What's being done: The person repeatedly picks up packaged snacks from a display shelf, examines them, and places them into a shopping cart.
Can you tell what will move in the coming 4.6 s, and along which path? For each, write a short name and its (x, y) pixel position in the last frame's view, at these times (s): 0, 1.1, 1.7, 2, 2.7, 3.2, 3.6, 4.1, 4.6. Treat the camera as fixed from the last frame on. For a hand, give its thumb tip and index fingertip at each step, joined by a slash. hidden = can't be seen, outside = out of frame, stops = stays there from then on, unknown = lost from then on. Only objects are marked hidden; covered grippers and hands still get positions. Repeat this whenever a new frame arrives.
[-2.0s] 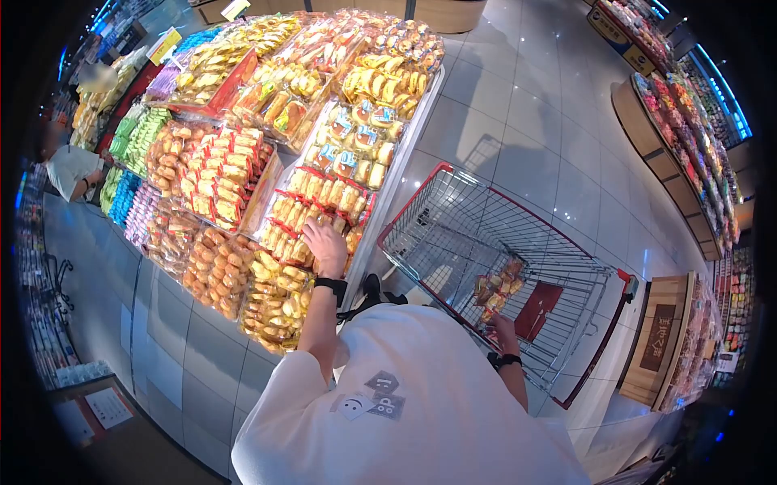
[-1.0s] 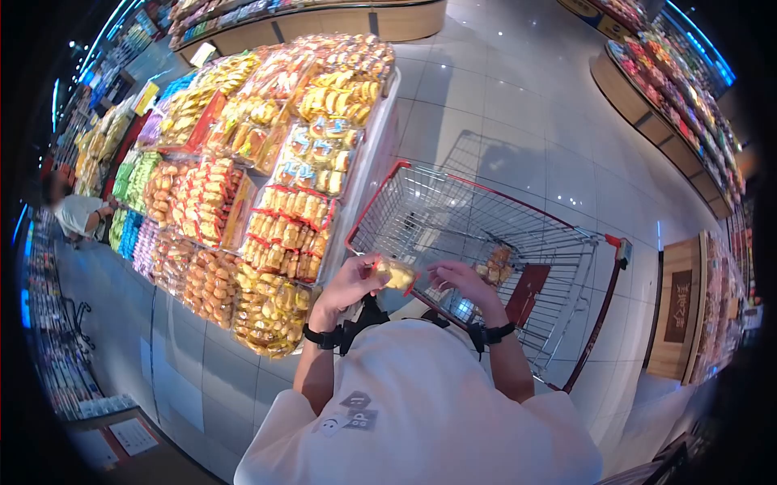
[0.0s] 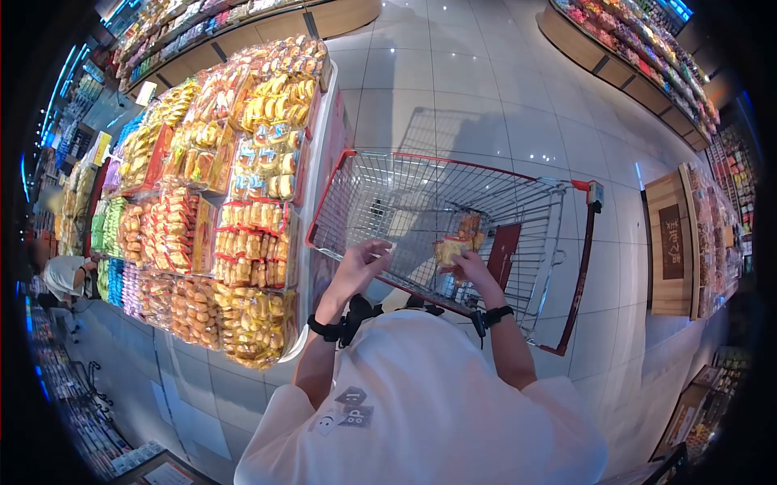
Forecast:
yellow cake packet with red edges: hidden hidden hidden hidden hidden (266, 247) (278, 250) (337, 262) (379, 274)
left hand: (390, 259)/(390, 248) (314, 262)/(316, 256) (246, 257)/(233, 253) (279, 242)/(267, 235) (284, 231)/(276, 236) (270, 246)/(267, 246) (257, 252)/(261, 250) (316, 274)/(317, 264) (372, 289)/(370, 277)
right hand: (451, 258)/(450, 260) (470, 292)/(470, 299) (452, 282)/(451, 285) (439, 279)/(441, 281) (440, 283)/(442, 284) (438, 278)/(440, 280) (401, 244)/(404, 237) (347, 269)/(344, 247) (387, 270)/(386, 249)

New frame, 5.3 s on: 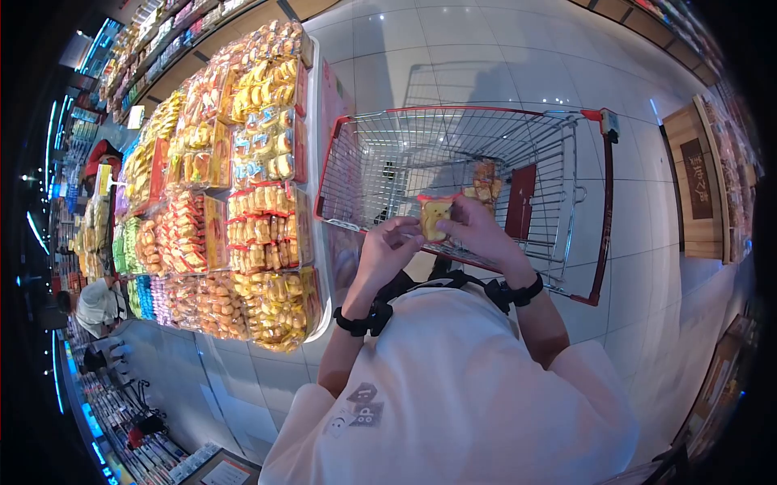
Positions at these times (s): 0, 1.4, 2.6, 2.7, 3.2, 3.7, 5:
yellow cake packet with red edges: hidden hidden hidden hidden (288, 189) (278, 186) (339, 198)
left hand: (419, 241)/(418, 226) (360, 238)/(362, 232) (294, 190)/(284, 193) (291, 190)/(286, 195) (288, 193)/(287, 197) (263, 193)/(267, 196) (334, 218)/(329, 189)
right hand: (439, 222)/(438, 208) (495, 235)/(497, 240) (472, 230)/(473, 234) (473, 231)/(473, 234) (467, 229)/(468, 232) (442, 204)/(443, 201) (343, 193)/(340, 189)

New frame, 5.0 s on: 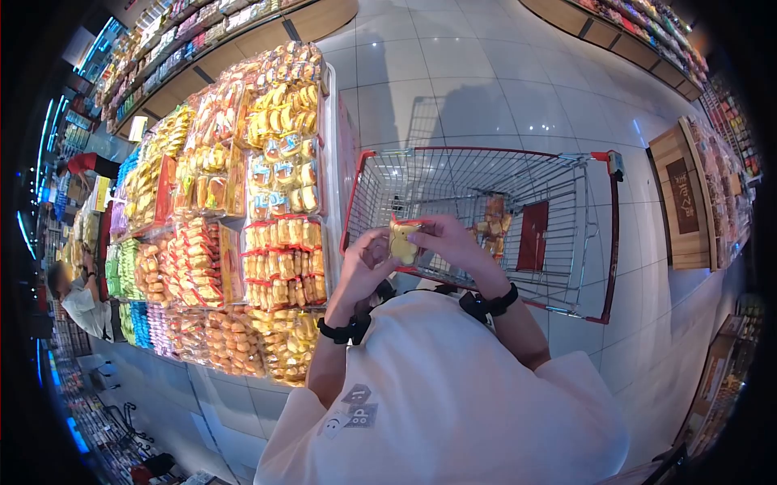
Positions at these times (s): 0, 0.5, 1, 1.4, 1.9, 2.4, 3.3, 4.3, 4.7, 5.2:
yellow cake packet with red edges: (404, 241) (409, 245) (487, 213) (483, 267) hidden hidden hidden hidden hidden hidden
yellow cake packet with red edges: hidden hidden hidden hidden hidden hidden hidden (378, 256) (407, 272) (422, 273)
left hand: (398, 261)/(392, 232) (403, 268)/(398, 242) (380, 261)/(376, 248) (370, 269)/(368, 257) (365, 280)/(362, 270) (305, 272)/(295, 270) (312, 241)/(303, 245) (347, 264)/(351, 257) (401, 271)/(404, 263) (436, 283)/(424, 259)
right hand: (411, 237)/(403, 232) (416, 236)/(408, 229) (483, 217)/(480, 211) (482, 275)/(486, 272) (480, 265)/(484, 265) (476, 264)/(477, 265) (476, 274)/(479, 271) (428, 250)/(424, 233) (421, 282)/(413, 275) (443, 282)/(437, 277)

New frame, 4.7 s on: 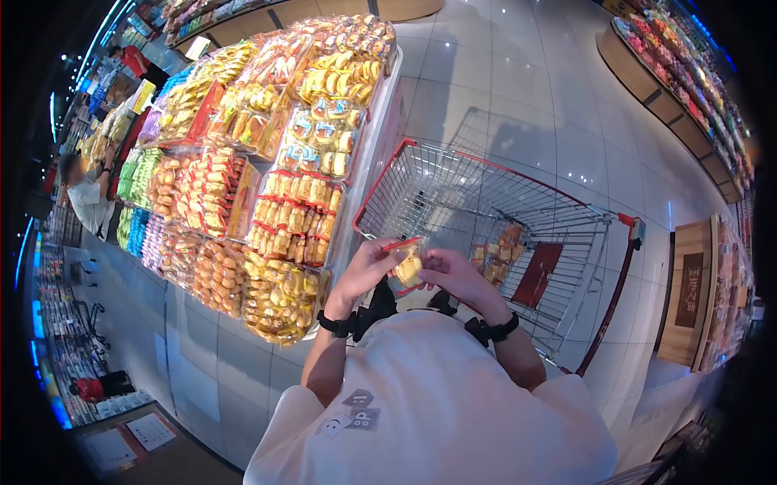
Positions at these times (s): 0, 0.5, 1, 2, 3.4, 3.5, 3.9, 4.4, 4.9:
yellow cake packet with red edges: (408, 266) (422, 272) (445, 258) (467, 226) stops
yellow cake packet with red edges: hidden hidden hidden hidden hidden hidden hidden (318, 200) (385, 235)
left hand: (405, 257)/(410, 251) (434, 281)/(430, 254) (447, 283)/(439, 257) (419, 284)/(417, 276) (319, 205)/(308, 208) (318, 204)/(309, 208) (315, 203)/(310, 208) (306, 202)/(304, 207) (362, 207)/(365, 209)
right hand: (421, 274)/(415, 265) (440, 282)/(437, 276) (470, 273)/(470, 266) (515, 262)/(514, 265) (486, 258)/(485, 261) (484, 259)/(484, 263) (480, 246)/(478, 250) (468, 235)/(466, 237) (436, 240)/(430, 222)

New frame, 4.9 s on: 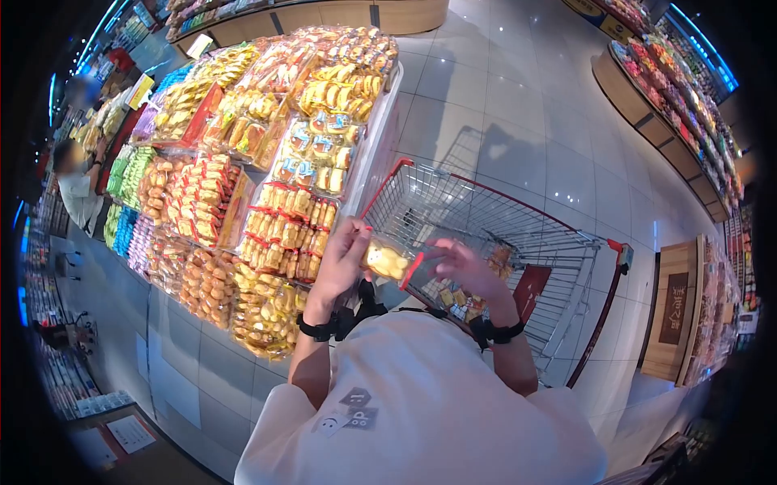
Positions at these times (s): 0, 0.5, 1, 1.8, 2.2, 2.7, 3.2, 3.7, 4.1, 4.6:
yellow cake packet with red edges: (387, 261) (446, 275) (470, 297) (492, 288) hidden hidden hidden hidden hidden hidden
left hand: (366, 232)/(368, 234) (446, 274)/(438, 261) (463, 294)/(463, 279) (413, 316)/(414, 304) (408, 313)/(408, 301) (323, 275)/(319, 272) (286, 263)/(272, 258) (290, 245)/(278, 241) (288, 246)/(278, 242) (289, 242)/(285, 242)
right hand: (437, 267)/(430, 249) (452, 293)/(447, 281) (473, 313)/(468, 299) (503, 283)/(499, 288) (495, 295)/(494, 298) (491, 292)/(488, 295) (472, 284)/(473, 287) (471, 293)/(469, 295) (472, 291)/(470, 295) (470, 283)/(469, 286)

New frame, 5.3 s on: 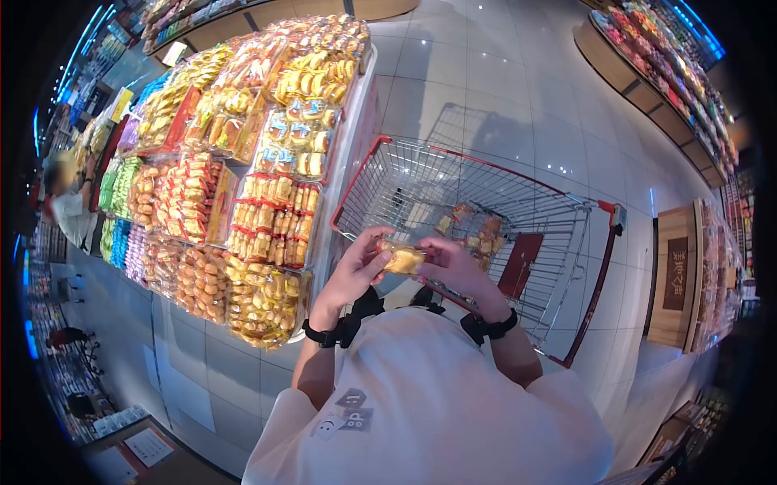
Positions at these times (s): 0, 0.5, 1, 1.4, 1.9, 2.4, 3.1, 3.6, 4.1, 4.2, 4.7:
yellow cake packet with red edges: (402, 258) (425, 277) (474, 249) (481, 266) hidden hidden hidden hidden hidden hidden hidden
left hand: (391, 256)/(391, 232) (423, 279)/(422, 260) (420, 282)/(418, 266) (412, 287)/(413, 273) (382, 281)/(382, 270) (301, 267)/(296, 264) (260, 259)/(246, 255) (262, 254)/(247, 246) (258, 251)/(250, 246) (257, 251)/(251, 247) (254, 243)/(245, 241)
right hand: (418, 267)/(414, 253) (432, 292)/(431, 280) (479, 256)/(475, 259) (488, 262)/(483, 267) (484, 264)/(479, 268) (456, 243)/(455, 247) (446, 239)/(447, 245) stops

